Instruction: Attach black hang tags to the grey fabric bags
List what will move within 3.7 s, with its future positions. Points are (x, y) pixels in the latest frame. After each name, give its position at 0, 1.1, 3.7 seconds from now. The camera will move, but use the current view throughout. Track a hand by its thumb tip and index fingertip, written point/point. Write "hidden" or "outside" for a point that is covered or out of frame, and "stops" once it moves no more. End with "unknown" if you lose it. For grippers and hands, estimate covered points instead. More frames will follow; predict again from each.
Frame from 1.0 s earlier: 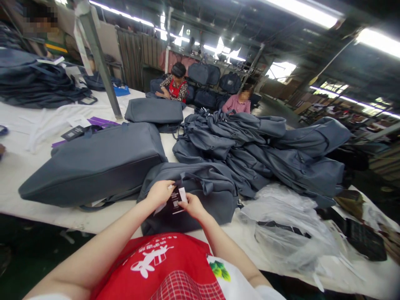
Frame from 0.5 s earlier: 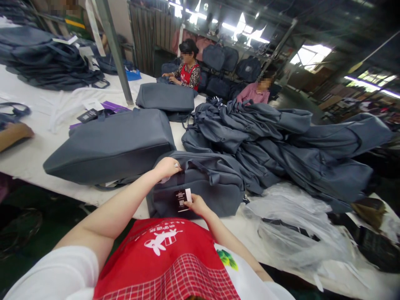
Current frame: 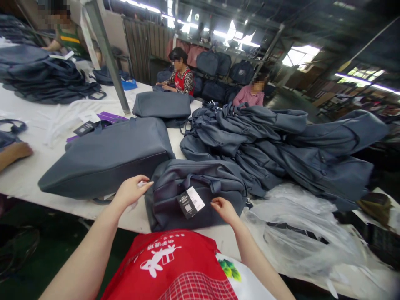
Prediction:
grey fabric bag: (199, 193) (207, 203) (123, 93)
crumpled white cloth: hidden (156, 219) (203, 195)
left hand: (152, 182)/(149, 181) (164, 222)/(157, 215) (201, 181)/(202, 180)
right hand: (212, 203)/(211, 202) (232, 206)/(224, 195) (212, 200)/(211, 193)

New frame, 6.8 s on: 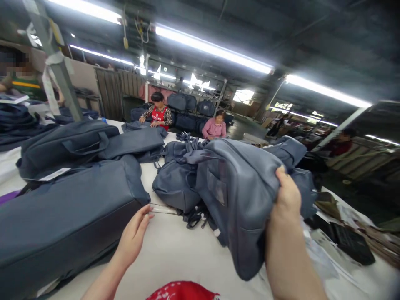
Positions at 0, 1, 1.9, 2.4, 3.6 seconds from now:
crumpled white cloth: hidden hidden (216, 257) (221, 265) (234, 228)
grey fabric bag: (238, 196) (172, 237) (173, 276) (159, 278) (187, 258)
left hand: (147, 214)/(151, 205) (150, 210)/(154, 201) (177, 249)/(177, 242) (210, 274)/(196, 269) (132, 248)/(134, 248)
right hand: (271, 168)/(268, 167) (210, 228)/(201, 221) (212, 292)/(212, 255) (212, 288)/(216, 262) (234, 239)/(232, 227)

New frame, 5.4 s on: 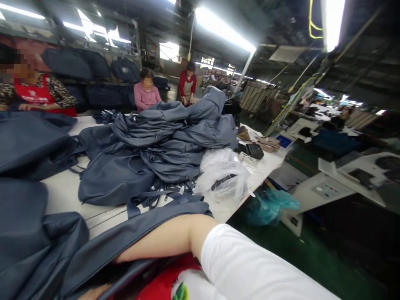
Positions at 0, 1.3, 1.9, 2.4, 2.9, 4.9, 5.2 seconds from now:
grey fabric bag: hidden (150, 239) (138, 271) (143, 270) (137, 275) (140, 268) (140, 271)
folded grey shoulder strap: hidden (137, 170) (72, 288) outside hidden outside outside

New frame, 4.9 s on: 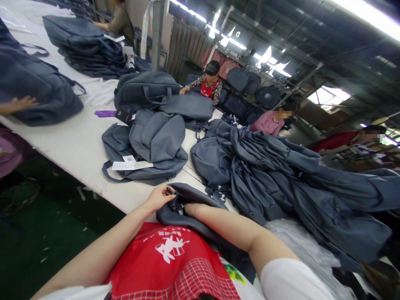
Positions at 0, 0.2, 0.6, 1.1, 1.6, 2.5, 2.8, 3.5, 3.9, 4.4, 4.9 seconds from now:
grey fabric bag: (201, 223) (201, 224) (199, 222) (195, 218) (191, 215) (194, 215) (194, 215) (208, 219) (212, 216) (222, 226) (228, 225)
left hand: (176, 196)/(174, 193) (175, 197)/(172, 198) (172, 202)/(172, 200) (164, 188)/(162, 191) (167, 188)/(164, 189) (166, 190)/(167, 191) (166, 190)/(166, 191) (189, 195)/(195, 194) (197, 186)/(202, 186) (203, 194)/(206, 197) (259, 276)/(259, 266)
right hand: (177, 211)/(175, 210) (174, 207)/(176, 207) (173, 198)/(172, 199) (170, 191)/(171, 194) (171, 188)/(169, 182) (172, 187)/(170, 187) (172, 189)/(172, 191) unknown

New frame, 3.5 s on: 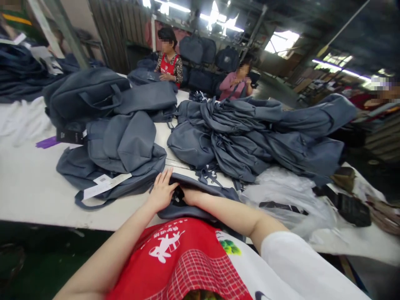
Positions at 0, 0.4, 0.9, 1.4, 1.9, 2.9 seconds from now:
grey fabric bag: (199, 203) (204, 197) (215, 203) (227, 199) (227, 192) (214, 188)
left hand: (173, 189)/(179, 185) (178, 177)/(184, 175) (184, 183)/(189, 184) (251, 229)/(250, 221) (250, 195)/(250, 189) (247, 185)/(241, 188)

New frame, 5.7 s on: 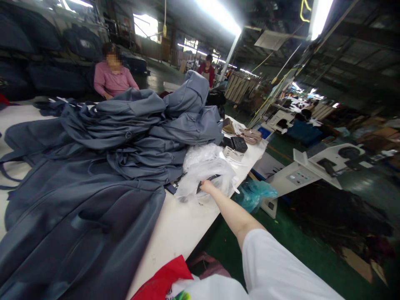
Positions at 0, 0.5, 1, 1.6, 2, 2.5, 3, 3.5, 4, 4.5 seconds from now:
black and white hang tags: hidden hidden (211, 222) outside outside outside outside outside outside outside
right hand: (198, 183)/(200, 183) (194, 185)/(195, 183) (213, 182)/(213, 188) (117, 258)/(130, 252) (71, 299)/(83, 289) outside outside outside outside outside

